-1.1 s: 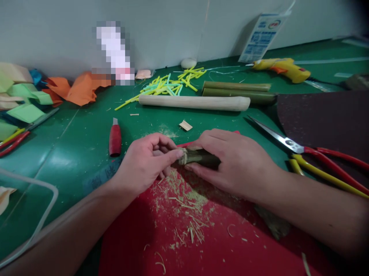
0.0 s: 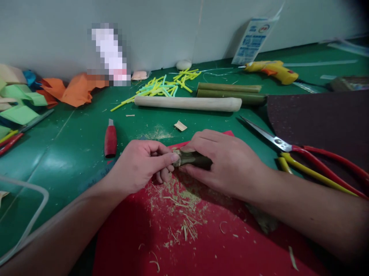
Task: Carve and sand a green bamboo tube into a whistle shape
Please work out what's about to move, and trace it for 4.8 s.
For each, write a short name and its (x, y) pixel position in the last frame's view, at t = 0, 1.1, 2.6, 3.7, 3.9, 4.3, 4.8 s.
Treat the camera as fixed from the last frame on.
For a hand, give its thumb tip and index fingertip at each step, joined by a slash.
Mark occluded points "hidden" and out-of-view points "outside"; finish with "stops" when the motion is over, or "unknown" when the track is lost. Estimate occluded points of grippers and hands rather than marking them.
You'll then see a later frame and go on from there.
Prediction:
small metal carving blade: hidden hidden hidden hidden hidden (168, 165) (153, 155)
left hand: (180, 154)/(173, 166) (175, 152)/(172, 149) (174, 158)/(170, 159) (173, 155)/(172, 157) (173, 156)/(174, 155) (173, 166)/(178, 163) (163, 151)/(175, 145)
right hand: (185, 163)/(188, 158) (186, 163)/(192, 159) (181, 168)/(182, 163) (181, 165)/(181, 158) (183, 166)/(185, 158) (183, 169)/(187, 165) (185, 168)/(187, 164)

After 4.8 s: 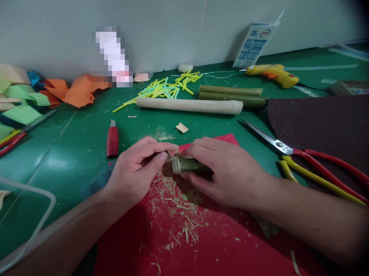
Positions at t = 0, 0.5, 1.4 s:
small metal carving blade: (155, 156) (160, 160) (169, 165)
left hand: (165, 152)/(177, 147) (171, 158)/(169, 153) (169, 167)/(175, 163)

